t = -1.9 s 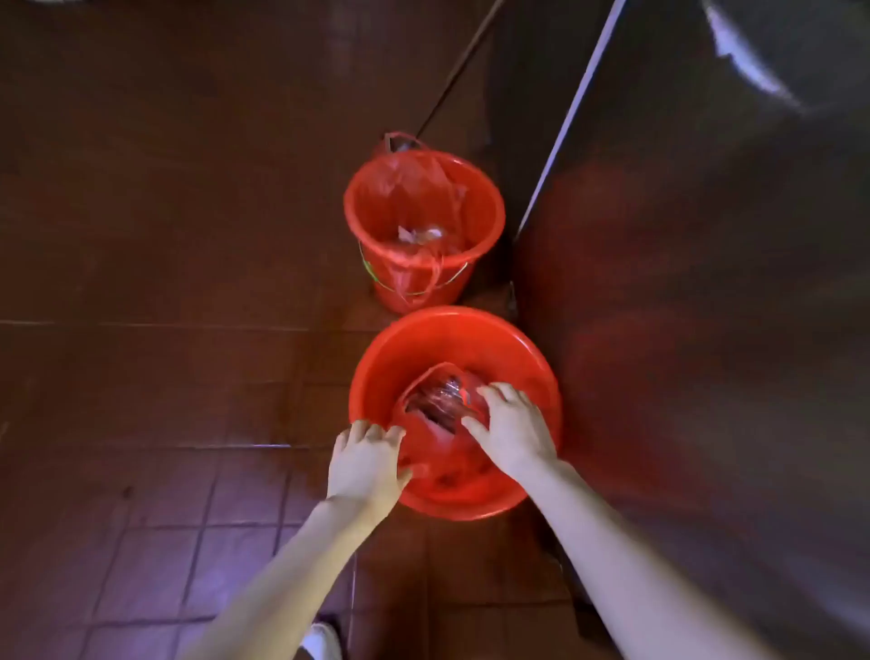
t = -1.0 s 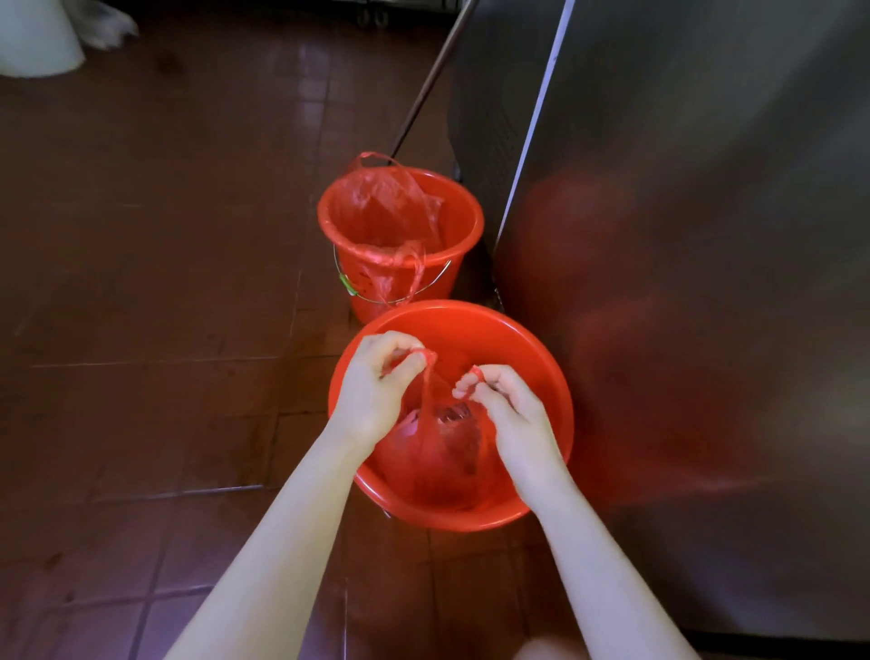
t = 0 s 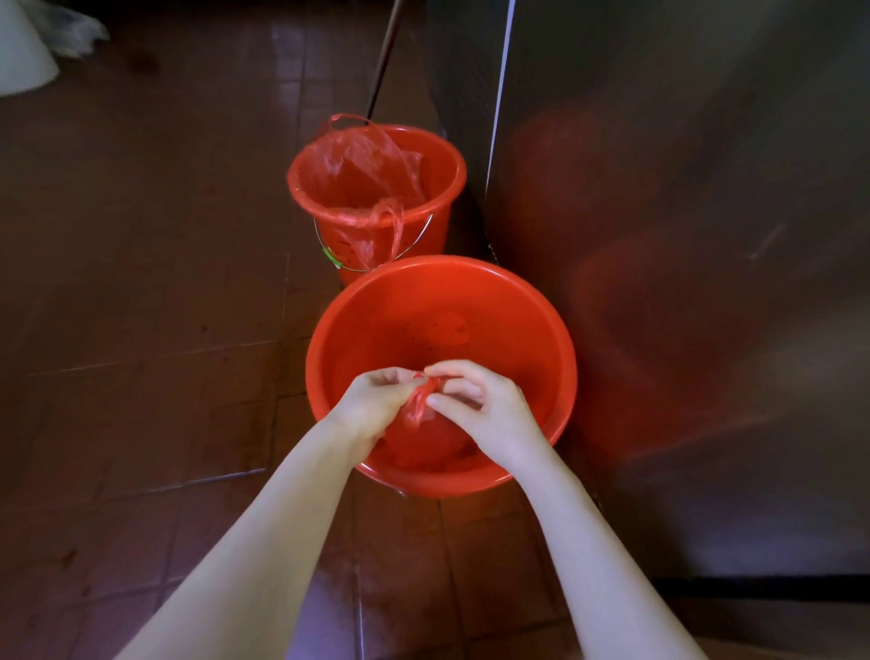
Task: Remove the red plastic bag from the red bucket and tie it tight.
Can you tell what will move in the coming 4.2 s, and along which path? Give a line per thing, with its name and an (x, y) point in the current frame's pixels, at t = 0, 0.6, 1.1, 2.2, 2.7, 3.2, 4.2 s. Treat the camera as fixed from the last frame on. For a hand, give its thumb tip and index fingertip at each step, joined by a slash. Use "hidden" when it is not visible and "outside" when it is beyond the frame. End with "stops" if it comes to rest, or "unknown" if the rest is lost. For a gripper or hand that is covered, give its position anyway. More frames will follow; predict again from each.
red plastic bag with pink contents: (426, 435) (430, 442) (431, 445) (432, 421) (438, 396) (431, 422) (225, 310)
red bucket: (440, 374) (440, 374) (440, 374) (440, 374) (440, 374) (440, 374) (180, 383)
left hand: (429, 378)/(436, 386) (440, 385)/(453, 398) (435, 399)/(429, 397) (376, 353)/(367, 352) (415, 323)/(400, 303) (355, 394)/(357, 380) (195, 491)/(197, 490)
right hand: (432, 398)/(427, 375) (448, 391)/(448, 387) (450, 403)/(434, 410) (500, 362)/(484, 367) (477, 238)/(486, 283) (508, 372)/(517, 385) (381, 331)/(379, 306)

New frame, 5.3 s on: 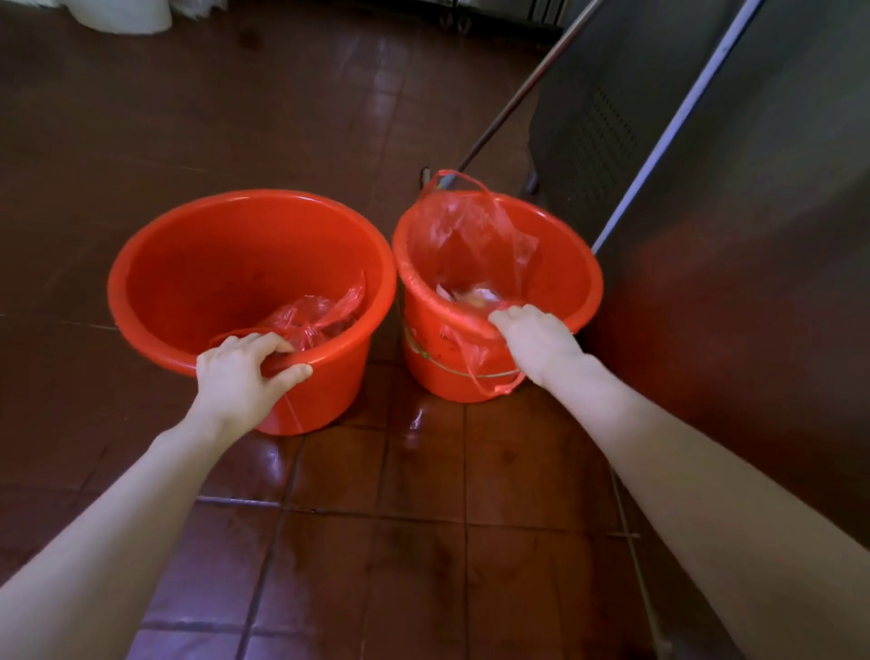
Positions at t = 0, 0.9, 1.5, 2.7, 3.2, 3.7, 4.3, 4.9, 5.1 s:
red plastic bag with food scraps: (469, 265) (469, 265) (446, 523) (446, 566) (447, 568) (452, 573) (448, 566) (461, 547) (470, 557)
red bucket with wire handle: (492, 288) (509, 524) (483, 542) stops
left hand: (305, 367)/(288, 354) outside/(561, 659) (325, 527)/(249, 455) (536, 507)/(567, 503) (535, 516)/(497, 508) (515, 575)/(523, 562) (488, 526)/(502, 546) (381, 514)/(367, 536) (443, 504)/(412, 550)
right hand: (510, 329)/(494, 315) (666, 620)/(617, 597) (675, 595)/(670, 590) (538, 489)/(527, 462) (525, 533)/(516, 511) (523, 510)/(512, 520) (512, 559)/(520, 554) (588, 515)/(585, 532) (578, 475)/(597, 508)

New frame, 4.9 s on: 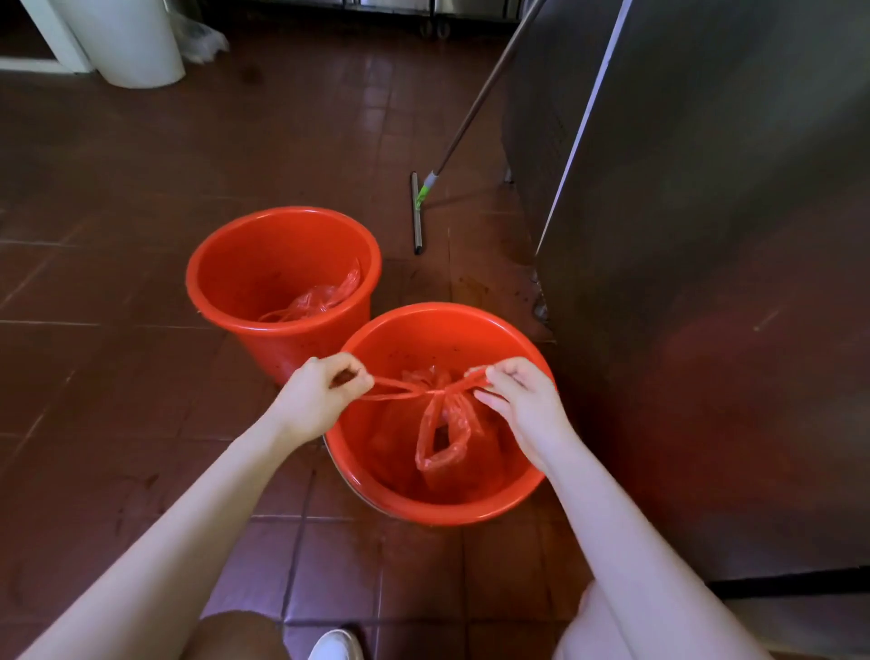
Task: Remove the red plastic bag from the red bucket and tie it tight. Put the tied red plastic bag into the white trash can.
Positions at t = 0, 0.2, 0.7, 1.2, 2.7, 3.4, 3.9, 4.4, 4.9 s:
red plastic bag with pink contents: (317, 301) (317, 301) (317, 301) (317, 301) (317, 301) (302, 412) (67, 214) hidden hidden
red plastic bag with food scraps: (442, 438) (444, 436) (440, 443) (421, 454) (464, 393) (473, 396) (488, 166) hidden hidden
red bucket: (285, 286) (285, 286) (285, 286) (285, 286) (262, 350) (261, 372) stops
left hand: (370, 379)/(363, 389) (393, 353)/(376, 367) (318, 417)/(307, 420) (341, 482)/(350, 453) (306, 445)/(311, 421) (287, 374)/(310, 360) outside/(71, 123) unknown
right hand: (488, 373)/(484, 379) (467, 339)/(471, 350) (495, 398)/(507, 401) (430, 446)/(423, 390) (470, 406)/(458, 382) (488, 379)/(486, 364) (516, 149)/(513, 137) unknown

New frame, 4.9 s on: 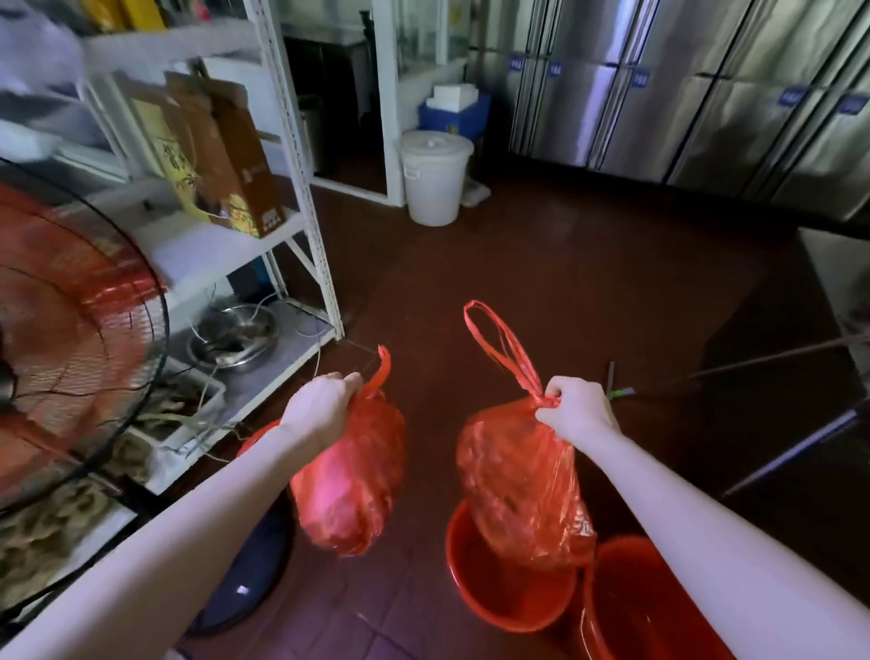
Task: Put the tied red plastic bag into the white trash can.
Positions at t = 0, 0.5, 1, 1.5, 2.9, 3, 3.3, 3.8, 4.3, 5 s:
red plastic bag with pink contents: (349, 472) (333, 338) (368, 242) (404, 175) (479, 157) (479, 166) (479, 187) (479, 216) stops
red plastic bag with food scraps: (523, 479) (477, 366) (467, 269) (487, 213) (518, 169) (516, 174) (509, 200) (502, 216) stops
left hand: (354, 403)/(353, 399) (333, 276)/(334, 274) (369, 195)/(373, 196) (408, 137)/(411, 136) (480, 127)/(482, 125) (481, 136)/(483, 135) unknown
right hand: (536, 412)/(545, 410) (463, 280)/(467, 276) (460, 196)/(465, 193) (484, 147)/(486, 144) (524, 129)/(526, 129) (522, 137)/(523, 136) (514, 172)/(515, 170) (506, 189)/(507, 192) (488, 148)/(486, 149) (435, 143)/(433, 141)

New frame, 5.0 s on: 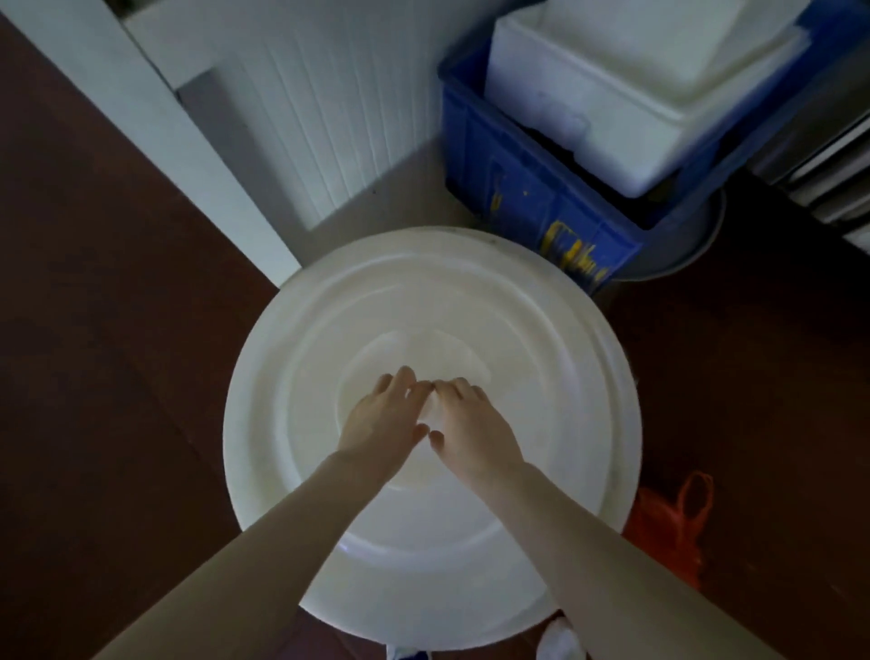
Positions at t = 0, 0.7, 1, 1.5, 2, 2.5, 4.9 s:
red plastic bag with pink contents: (538, 524) (538, 524) (538, 524) (538, 524) (538, 524) (538, 524) (772, 553)
red plastic bag with food scraps: (663, 535) (663, 535) (663, 535) (663, 535) (663, 535) (663, 535) outside
white trash can lid: (421, 433) (283, 620) outside outside (292, 647) (260, 629) (260, 629)
left hand: (425, 424)/(430, 379) (306, 612)/(291, 559) outside outside (297, 633)/(285, 621) outside outside
right hand: (430, 425)/(431, 383) (360, 594)/(346, 560) outside outside (339, 620)/(319, 595) outside/(332, 655) outside

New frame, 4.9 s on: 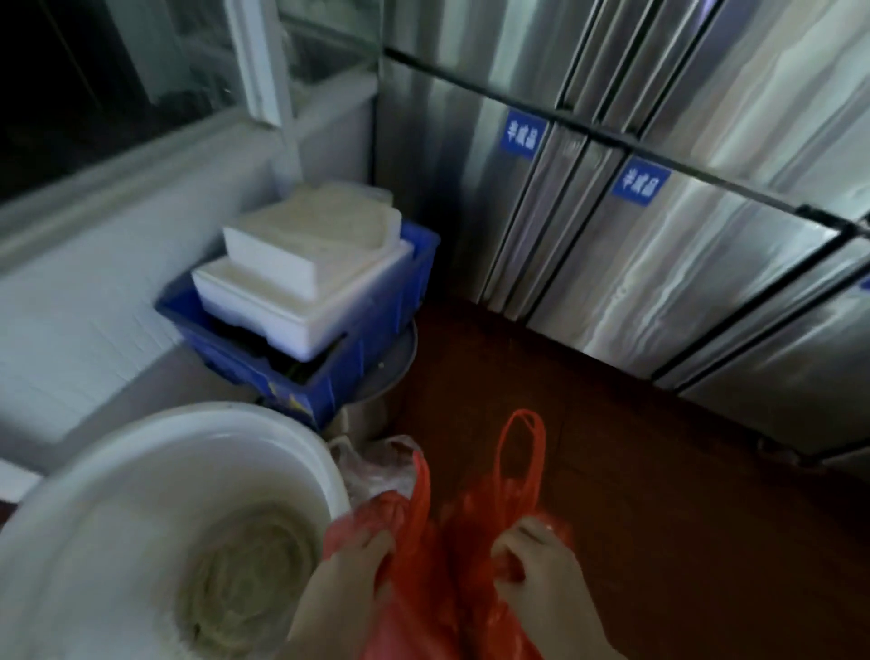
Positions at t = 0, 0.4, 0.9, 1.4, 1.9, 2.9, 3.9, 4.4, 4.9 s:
red plastic bag with pink contents: (397, 578) (220, 578) (104, 618) (167, 635) (148, 618) (148, 618) hidden hidden hidden
red plastic bag with food scraps: (496, 565) (375, 503) (242, 541) (267, 574) (251, 561) stops
left hand: (391, 559)/(402, 533) (167, 524)/(178, 489) (37, 582)/(65, 546) (126, 607)/(141, 596) (113, 647)/(126, 613) outside outside outside outside
right hand: (500, 590)/(492, 571) (341, 487)/(323, 470) (180, 515)/(170, 509) (234, 550)/(229, 547) (205, 587)/(203, 577) outside outside outside outside

